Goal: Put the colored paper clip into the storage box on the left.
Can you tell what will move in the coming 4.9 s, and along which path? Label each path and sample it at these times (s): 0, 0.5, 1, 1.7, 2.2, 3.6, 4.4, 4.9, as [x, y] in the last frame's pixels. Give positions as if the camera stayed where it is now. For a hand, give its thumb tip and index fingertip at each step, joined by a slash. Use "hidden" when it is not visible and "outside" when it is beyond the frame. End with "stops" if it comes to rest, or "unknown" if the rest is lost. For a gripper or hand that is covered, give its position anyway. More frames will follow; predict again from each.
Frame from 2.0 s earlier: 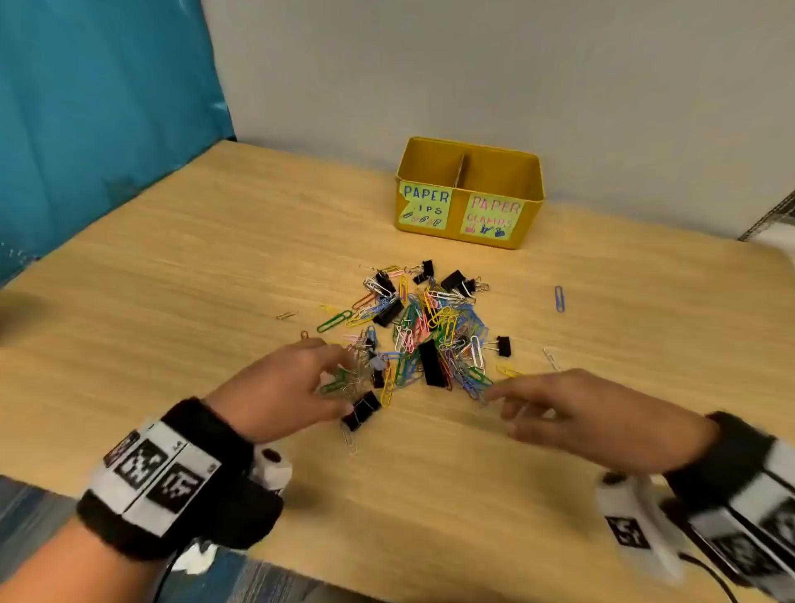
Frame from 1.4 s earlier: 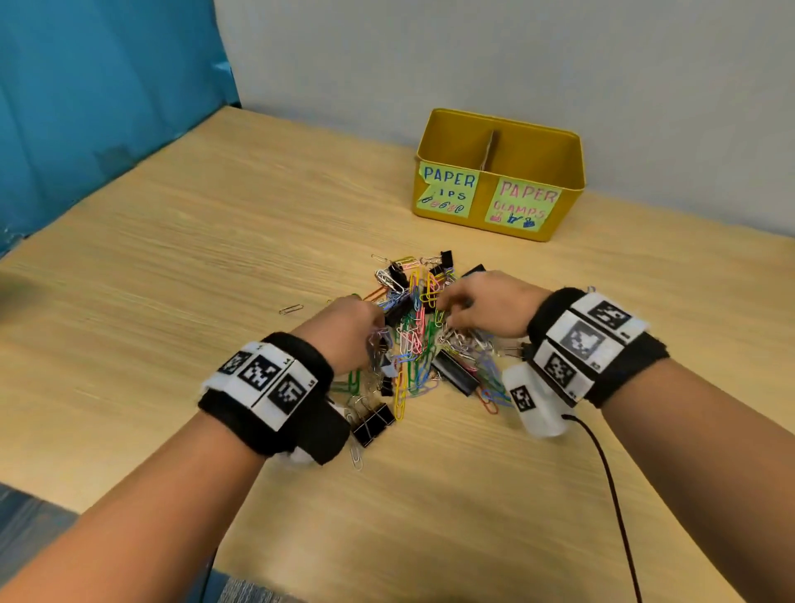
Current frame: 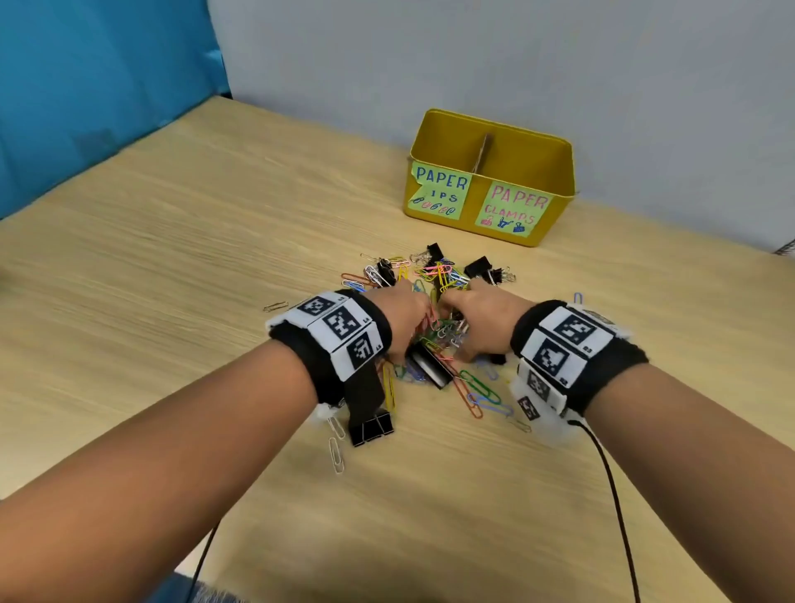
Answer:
bunch of colored paper clips: [437, 326] [439, 292] [464, 88] hidden hidden hidden hidden hidden
small bunch of colored paper clips: hidden hidden hidden hidden [373, 295] [350, 324] [349, 334] [352, 317]
left hand: [399, 361]/[414, 308] [407, 320]/[422, 299] [433, 108]/[455, 79] [416, 152]/[426, 139] [353, 304]/[362, 283] [324, 340]/[339, 312] [344, 369]/[348, 310] [341, 331]/[335, 299]
right hand: [460, 355]/[442, 311] [459, 303]/[449, 283] [477, 90]/[484, 61] [464, 142]/[449, 129] [417, 285]/[386, 283] [396, 285]/[390, 289] [351, 359]/[345, 305] [384, 304]/[371, 298]

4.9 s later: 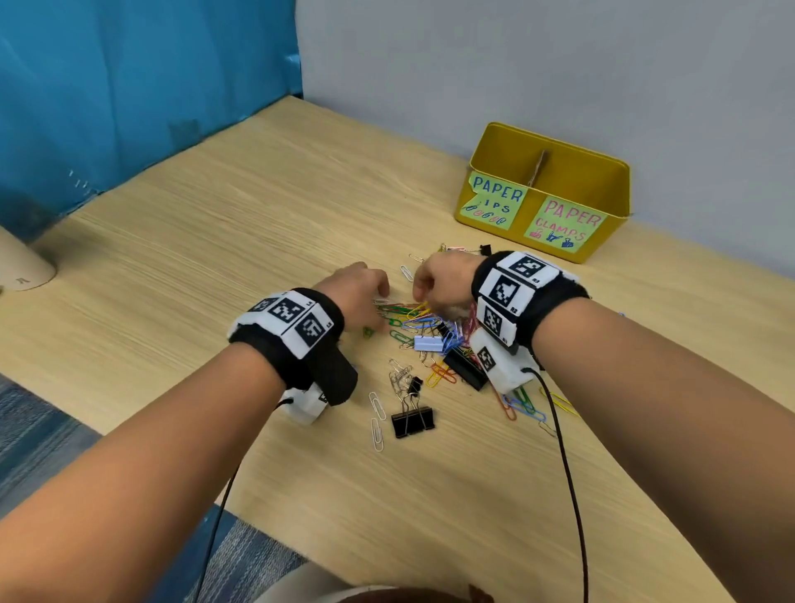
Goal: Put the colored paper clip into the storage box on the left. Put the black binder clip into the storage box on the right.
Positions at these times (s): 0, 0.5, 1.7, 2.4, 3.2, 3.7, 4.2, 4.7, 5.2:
small bunch of colored paper clips: [400, 311] [410, 297] hidden hidden hidden hidden hidden hidden hidden
medium black binder clip: hidden hidden [446, 268] [422, 254] [407, 220] [402, 226] stops
left hand: [389, 323]/[384, 293] [375, 304]/[381, 300] [468, 190]/[477, 187] [415, 233]/[421, 234] [407, 256]/[424, 234] [431, 282]/[454, 267] [420, 280]/[452, 228] [430, 295]/[457, 285] [434, 301]/[435, 281]
right hand: [431, 302]/[418, 296] [424, 305]/[430, 292] [516, 158]/[509, 146] [475, 256]/[452, 253] [490, 261]/[465, 255] [503, 263]/[468, 250] [508, 270]/[469, 269] [502, 266]/[478, 261] [460, 283]/[456, 281]

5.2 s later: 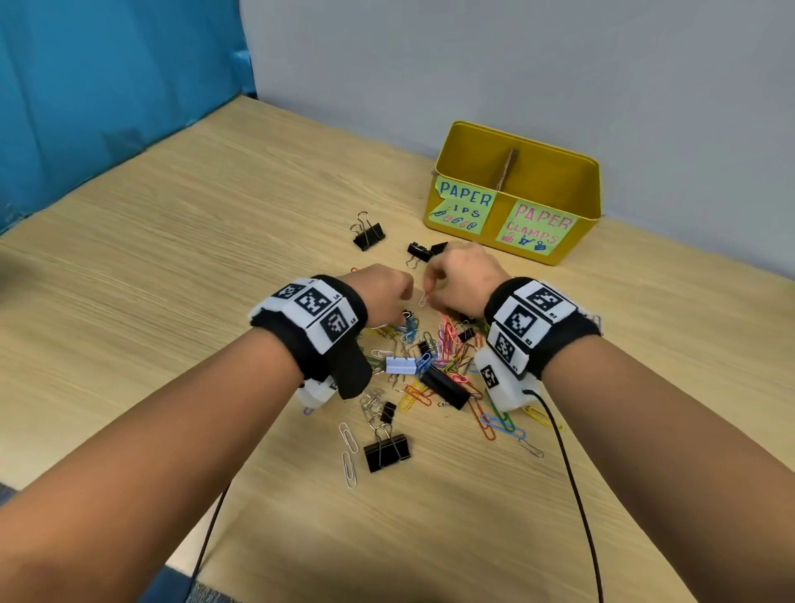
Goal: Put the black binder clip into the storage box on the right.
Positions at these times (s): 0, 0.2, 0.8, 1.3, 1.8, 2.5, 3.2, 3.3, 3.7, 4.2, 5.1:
large black binder clip: [445, 387] [445, 387] [445, 387] [445, 387] [445, 387] [445, 387] [458, 452] [448, 445] [454, 456] [454, 456] [447, 406]
light blue binder clip: [400, 366] [400, 366] [400, 366] [400, 366] [400, 366] [400, 366] [400, 366] [400, 366] [400, 366] [387, 378] outside
left hand: [405, 317]/[406, 294] [404, 318]/[405, 300] [387, 301]/[390, 285] [395, 294]/[404, 276] [377, 314]/[393, 289] [372, 347]/[387, 313] [399, 359]/[409, 355] [384, 361]/[400, 353] [366, 420]/[365, 405] [390, 376]/[382, 359] [456, 426]/[444, 370]
right hand: [431, 296]/[427, 294] [414, 318]/[414, 307] [415, 288]/[425, 296] [410, 286]/[408, 293] [451, 269]/[421, 264] [436, 307]/[421, 311] [452, 434]/[441, 424] [444, 419]/[438, 418] [427, 384]/[403, 407] [463, 368]/[442, 392] [474, 369]/[467, 376]

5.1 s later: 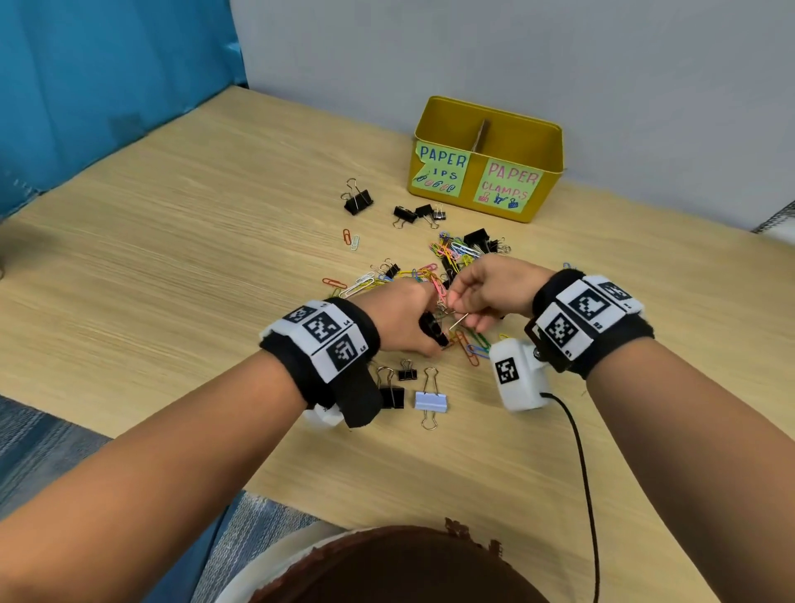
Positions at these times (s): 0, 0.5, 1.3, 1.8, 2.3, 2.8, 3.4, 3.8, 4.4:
large black binder clip: [432, 328] [425, 320] [446, 388] stops
tiny black binder clip: [393, 270] [393, 270] [393, 270] [393, 270] [393, 270] [388, 267] [387, 225] [375, 212] [375, 212]
tiny black binder clip: hidden hidden [405, 284] [405, 284] [405, 284] [395, 279] [402, 230] [393, 222] [393, 222]
left hand: [442, 349]/[430, 307] [435, 337]/[420, 289] [335, 386]/[331, 361] [355, 402]/[342, 367] [314, 312]/[315, 291] [374, 287]/[377, 276] [374, 221]/[376, 224] [352, 250]/[366, 260] [407, 334]/[386, 271]
right hand: [457, 305]/[450, 307] [443, 310]/[441, 286] [445, 334]/[435, 337] [466, 327]/[461, 326] [447, 296]/[442, 294] [400, 271]/[410, 269] [413, 213]/[413, 224] [412, 260]/[394, 268] [440, 288]/[421, 263]

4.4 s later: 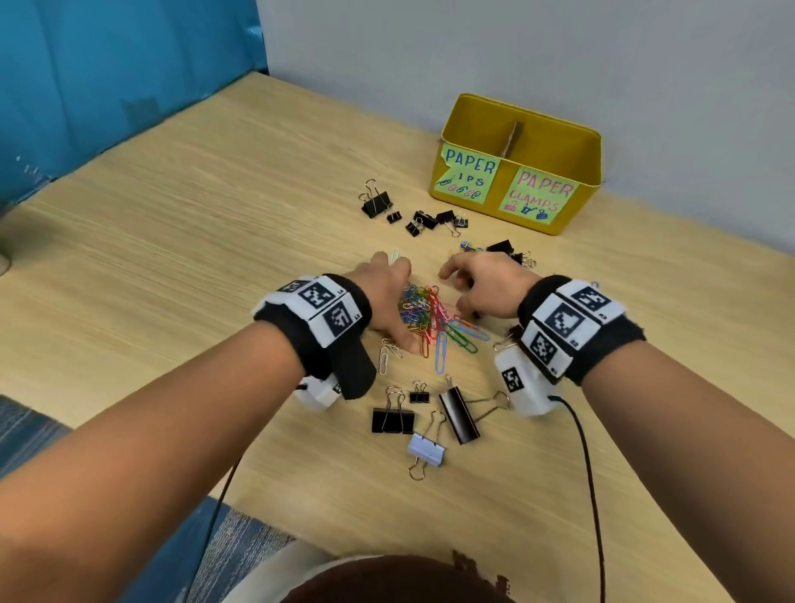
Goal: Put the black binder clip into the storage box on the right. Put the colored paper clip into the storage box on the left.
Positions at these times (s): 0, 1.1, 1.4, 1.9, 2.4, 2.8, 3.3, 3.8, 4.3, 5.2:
tangled bunch of colored paper clips: [424, 308] [446, 195] [483, 89] [482, 149] hidden hidden hidden hidden hidden hidden
medium black binder clip: hidden [475, 280] [475, 280] [475, 280] [475, 280] [440, 278] [406, 251] [373, 226] [362, 236] [362, 236]
left hand: [420, 352]/[402, 280] [428, 205]/[432, 189] [477, 106]/[479, 82] [487, 108]/[486, 104] [413, 290]/[431, 267] [440, 288]/[434, 263] [440, 278]/[423, 266] [382, 234]/[368, 216] [445, 288]/[469, 264] [426, 268]/[452, 255]
right hand: [459, 304]/[440, 275] [467, 207]/[467, 192] [497, 86]/[508, 67] [501, 129]/[494, 112] [484, 256]/[474, 262] [488, 275]/[467, 272] [460, 272]/[442, 270] [455, 267]/[420, 255] [474, 312]/[475, 308] [538, 258]/[509, 252]

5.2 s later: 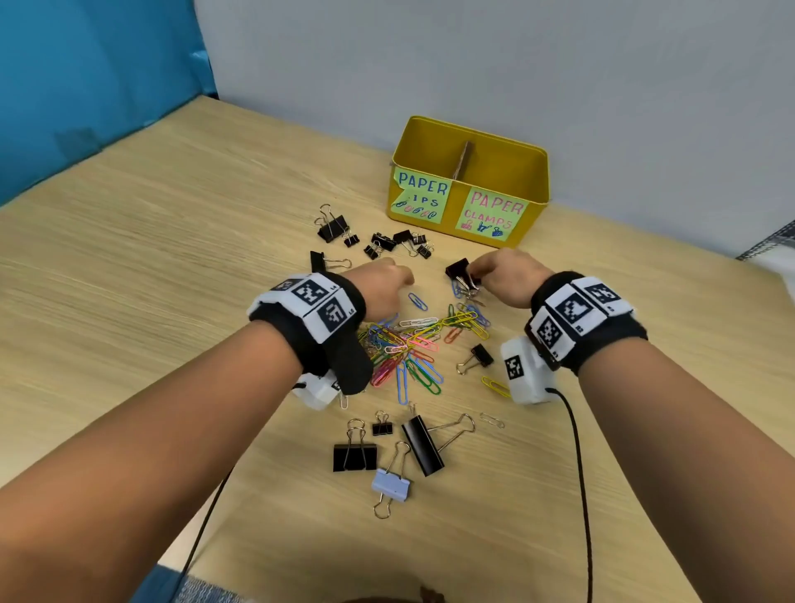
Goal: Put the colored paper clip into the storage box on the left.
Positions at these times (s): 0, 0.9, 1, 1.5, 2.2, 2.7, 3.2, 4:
loose pile of colored paper clips: [407, 348] [407, 348] [455, 331] [444, 361] [418, 361] [411, 360] [401, 359] [392, 358]
left hand: [384, 293]/[410, 277] [443, 298]/[473, 266] [444, 309]/[473, 294] [452, 338]/[493, 327] [409, 374]/[413, 314] [395, 376]/[401, 310] [362, 381]/[374, 318] [352, 382]/[346, 368]
right hand: [494, 276]/[467, 271] [525, 295]/[509, 284] [503, 303]/[482, 294] [510, 311]/[505, 306] [470, 389]/[476, 369] [454, 341]/[452, 343] [470, 399]/[482, 388] [423, 392]/[421, 392]

